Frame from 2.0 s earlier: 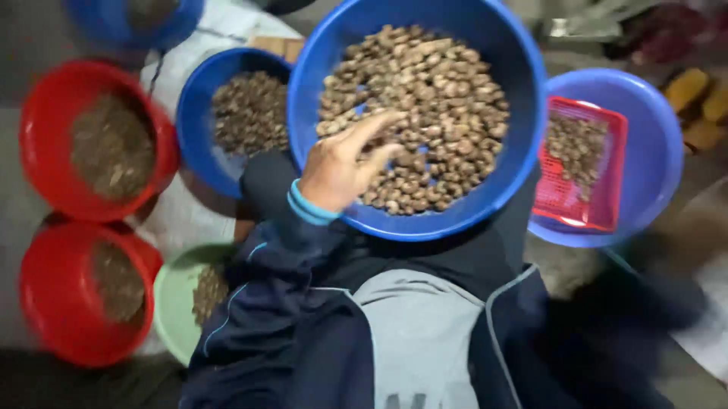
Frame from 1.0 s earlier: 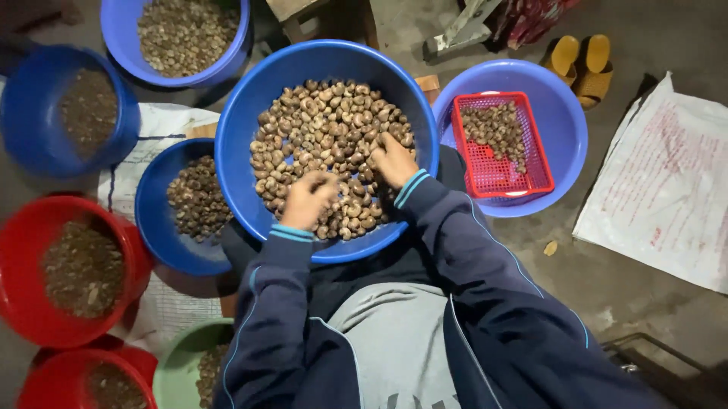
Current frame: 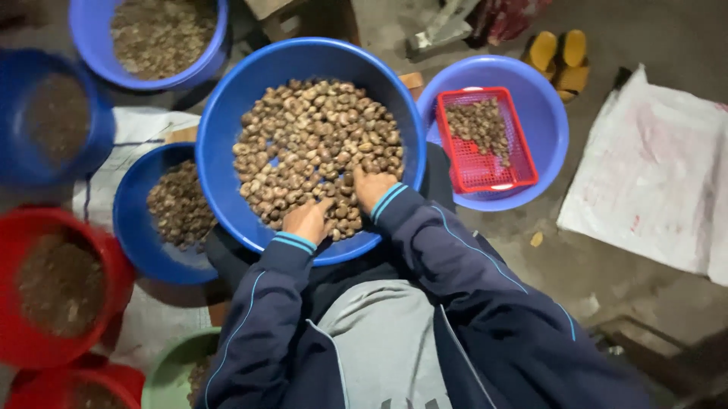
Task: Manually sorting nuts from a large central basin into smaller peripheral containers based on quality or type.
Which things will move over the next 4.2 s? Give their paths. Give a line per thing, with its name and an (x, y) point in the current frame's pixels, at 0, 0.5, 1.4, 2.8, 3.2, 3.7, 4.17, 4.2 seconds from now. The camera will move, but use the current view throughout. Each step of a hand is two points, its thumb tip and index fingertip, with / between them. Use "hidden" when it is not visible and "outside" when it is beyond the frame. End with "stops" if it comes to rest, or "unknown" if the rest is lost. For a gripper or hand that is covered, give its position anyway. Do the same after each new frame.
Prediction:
handful of brown nuts: hidden hidden hidden (339, 198) (436, 149) (495, 159) hidden hidden
left hand: (330, 223)/(329, 203) (333, 224)/(329, 202) (328, 231)/(319, 215) (334, 184)/(341, 184) (319, 220)/(322, 216) (331, 226)/(329, 220) (340, 219)/(339, 213) (340, 219)/(339, 215)
right hand: (362, 184)/(360, 172) (364, 144)/(368, 146) (353, 160)/(338, 170) (334, 167)/(327, 183) (434, 115)/(431, 127) (502, 125)/(502, 130) (357, 153)/(354, 145) (357, 156)/(354, 145)

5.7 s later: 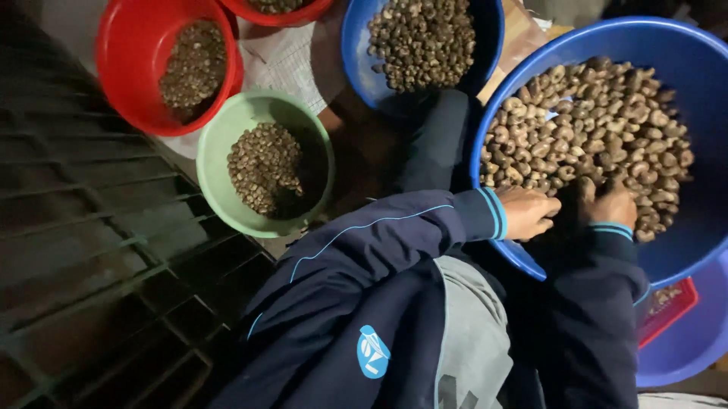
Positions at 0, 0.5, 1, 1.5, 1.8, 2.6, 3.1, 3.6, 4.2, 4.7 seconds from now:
handful of brown nuts: hidden (639, 237) (626, 209) (615, 185) (643, 200) (637, 192) hidden hidden (627, 219) (576, 208)
left hand: (546, 222)/(542, 216) (546, 170)/(551, 161) (527, 172)/(547, 158) (525, 171)/(538, 166) (564, 141)/(580, 136) (538, 158)/(545, 137) (542, 160)/(535, 145) (588, 144)/(591, 154) (504, 165)/(518, 150) (612, 187)/(598, 164)
right hand: (585, 182)/(604, 183) (679, 226)/(652, 208) (589, 157)/(606, 153) (631, 162)/(621, 167) (689, 172)/(662, 176) (681, 168)/(659, 168) (591, 163)/(592, 171) (564, 179)/(573, 185) (688, 198)/(645, 188) (634, 195)/(584, 181)

